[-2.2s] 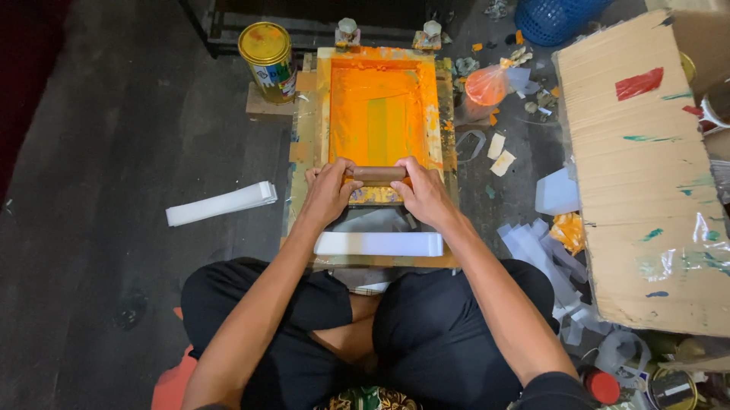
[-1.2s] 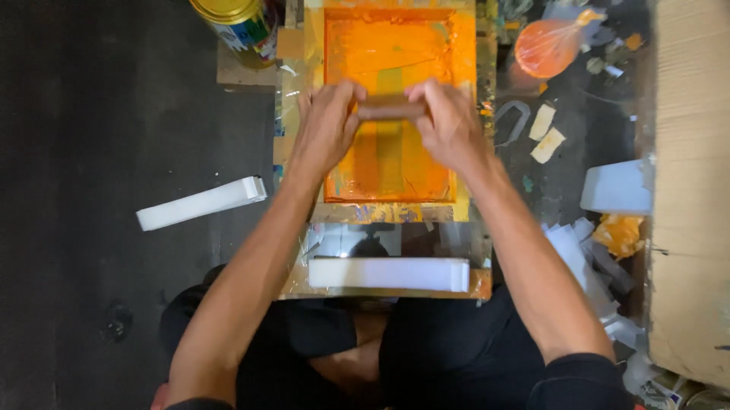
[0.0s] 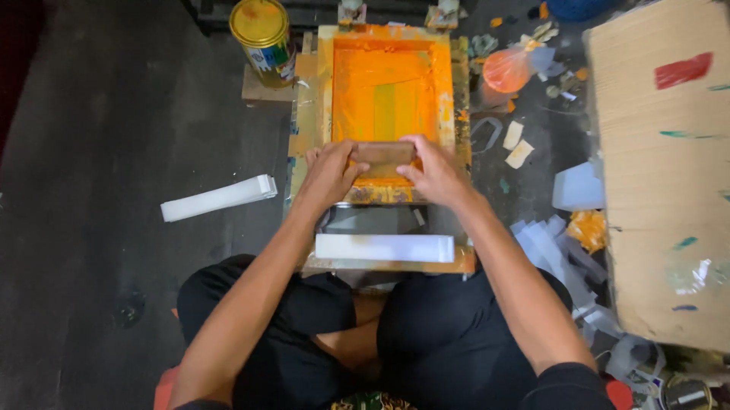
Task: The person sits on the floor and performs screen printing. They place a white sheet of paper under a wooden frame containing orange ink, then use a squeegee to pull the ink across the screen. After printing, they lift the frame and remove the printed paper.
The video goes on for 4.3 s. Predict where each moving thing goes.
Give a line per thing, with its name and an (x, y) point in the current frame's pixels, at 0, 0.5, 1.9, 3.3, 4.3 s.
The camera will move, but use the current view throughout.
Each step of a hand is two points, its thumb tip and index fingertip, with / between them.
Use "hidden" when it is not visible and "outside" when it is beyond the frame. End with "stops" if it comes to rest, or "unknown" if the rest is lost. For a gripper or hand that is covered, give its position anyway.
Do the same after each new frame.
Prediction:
wooden squeegee: (382, 157) (383, 82) (385, 161) (385, 170) (444, 148)
left hand: (365, 171)/(359, 154) (364, 84)/(362, 79) (365, 174)/(360, 156) (362, 181)/(360, 165) (376, 206)/(354, 150)
right hand: (400, 171)/(401, 141) (400, 88)/(399, 75) (399, 177)/(401, 155) (402, 183)/(401, 164) (439, 159)/(455, 168)

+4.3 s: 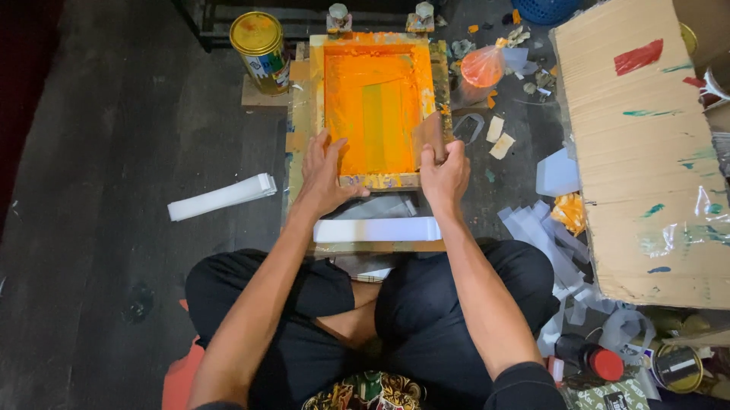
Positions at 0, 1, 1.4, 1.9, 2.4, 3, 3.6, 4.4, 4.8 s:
wooden screen frame with orange ink: (372, 109) (377, 62) (379, 79) (373, 106) stops
translucent white strip: hidden (373, 148) (392, 193) (382, 168) (241, 153) (236, 193) (240, 192) hidden hidden
left hand: (370, 191)/(347, 141) (330, 97)/(284, 50) (338, 136)/(289, 78) (333, 184)/(303, 140) (238, 162)/(237, 150) (196, 198)/(193, 188) (216, 213)/(205, 186) (355, 229)/(352, 214) (352, 225)/(350, 215)
right hand: (426, 147)/(441, 155) (383, 183)/(380, 188) (452, 180)/(438, 181) (422, 136)/(419, 137) (255, 136)/(233, 117) (268, 172)/(262, 169) (262, 162)/(264, 161) (410, 208)/(406, 199) (402, 221)/(402, 210)

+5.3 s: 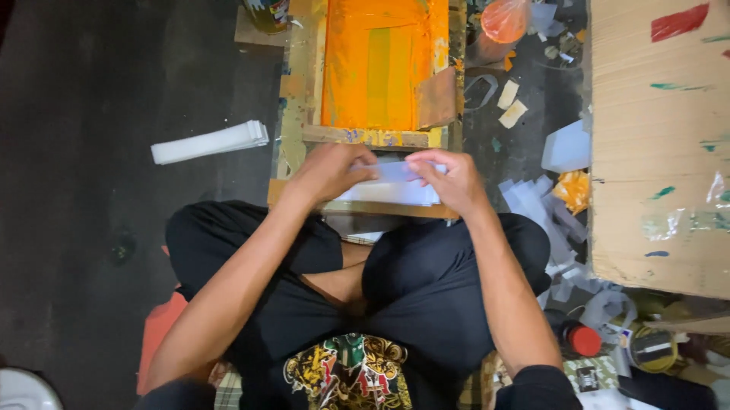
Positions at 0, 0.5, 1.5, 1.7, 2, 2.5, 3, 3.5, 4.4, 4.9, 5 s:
wooden screen frame with orange ink: (380, 59) (380, 59) (380, 59) (380, 59) (378, 60) (390, 11) outside outside (393, 5) (383, 57) (382, 60)
translucent white strip: (388, 172) (389, 162) (376, 165) (376, 165) (403, 174) (406, 119) (385, 101) (376, 98) (375, 106) hidden hidden
left hand: (374, 175)/(375, 166) (349, 157)/(357, 161) (322, 158)/(327, 156) (326, 157)/(332, 152) (313, 148)/(299, 123) (309, 67)/(291, 44) (301, 19)/(287, 0) (302, 23)/(285, 0) (311, 54)/(290, 28) (321, 144)/(308, 122) (320, 146)/(307, 122)
right hand: (410, 166)/(409, 161) (433, 157)/(430, 151) (430, 169)/(421, 156) (435, 171)/(424, 154) (467, 173)/(450, 170) (435, 147)/(429, 133) (402, 156)/(390, 147) (382, 156)/(372, 142) (385, 168)/(371, 162) (416, 169)/(394, 167) (418, 167)/(397, 164)

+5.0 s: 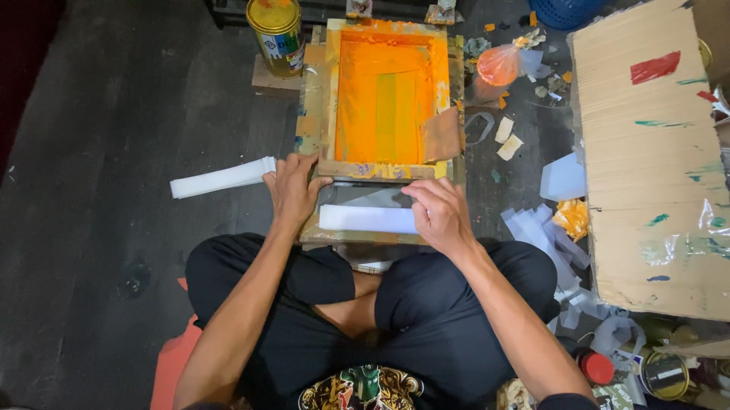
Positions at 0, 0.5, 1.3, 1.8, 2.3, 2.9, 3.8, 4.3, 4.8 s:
wooden squeegee: (441, 134) (439, 137) (386, 89) (385, 156) (387, 137) (387, 88) (383, 156) stops
left hand: (329, 179)/(318, 156) (336, 149)/(317, 135) (362, 97)/(372, 83) (362, 162)/(371, 150) (362, 153)/(359, 115) (363, 94)/(366, 81) (358, 167)/(359, 154) stops
right hand: (423, 197)/(403, 194) (433, 153)/(454, 147) (399, 98)/(394, 85) (396, 165)/(396, 151) (400, 152)/(410, 113) (399, 92)/(398, 81) (399, 166)/(400, 152) stops

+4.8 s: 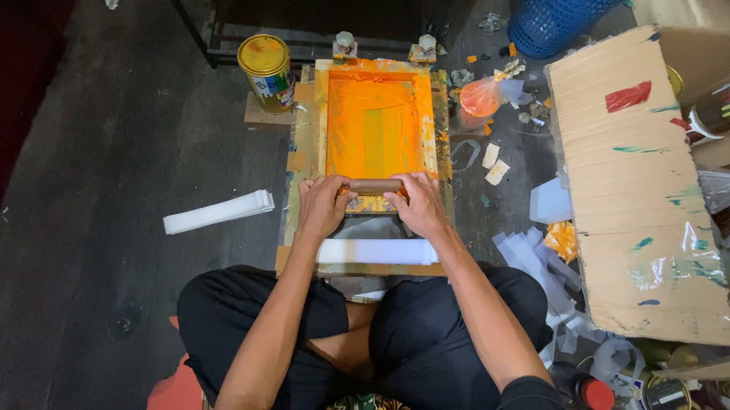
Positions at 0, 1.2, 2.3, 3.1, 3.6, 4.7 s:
wooden squeegee: (375, 187) (373, 133) (371, 179) (372, 182) (370, 169) (373, 182)
left hand: (353, 195)/(351, 188) (349, 145)/(347, 146) (351, 188)/(350, 176) (351, 191)/(348, 184) (352, 181)/(349, 170) (347, 187)/(353, 177)
right hand: (386, 194)/(391, 182) (385, 148)/(393, 127) (390, 188)/(394, 173) (389, 194)/(394, 178) (382, 179)/(389, 157) (389, 185)/(391, 172)

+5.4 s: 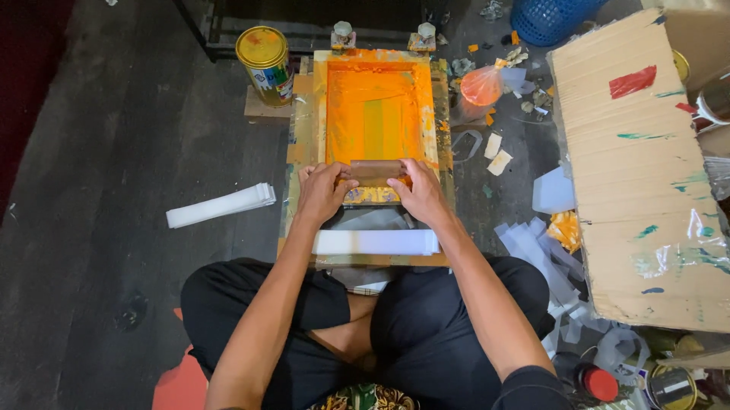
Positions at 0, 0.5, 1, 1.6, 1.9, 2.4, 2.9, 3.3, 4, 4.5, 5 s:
wooden squeegee: (374, 172) (375, 173) (372, 138) (370, 143) (372, 178) (373, 170) (374, 170) (373, 153) (371, 138) (374, 176) (371, 177)
left hand: (356, 182)/(349, 174) (355, 182)/(350, 174) (354, 154)/(349, 147) (344, 146)/(349, 142) (344, 185)/(350, 177) (353, 181)/(348, 171) (354, 180)/(348, 171) (352, 167)/(348, 162) (345, 144)/(350, 134) (349, 185)/(349, 178) (353, 185)/(347, 177)
right hand: (389, 183)/(395, 164) (390, 183)/(395, 163) (386, 151)/(390, 130) (390, 147)/(383, 137) (390, 182)/(389, 169) (387, 179)/(392, 156) (388, 179)/(394, 157) (385, 168)/(392, 147) (391, 141)/(383, 131) (389, 186)/(391, 169) (387, 187)/(390, 171)

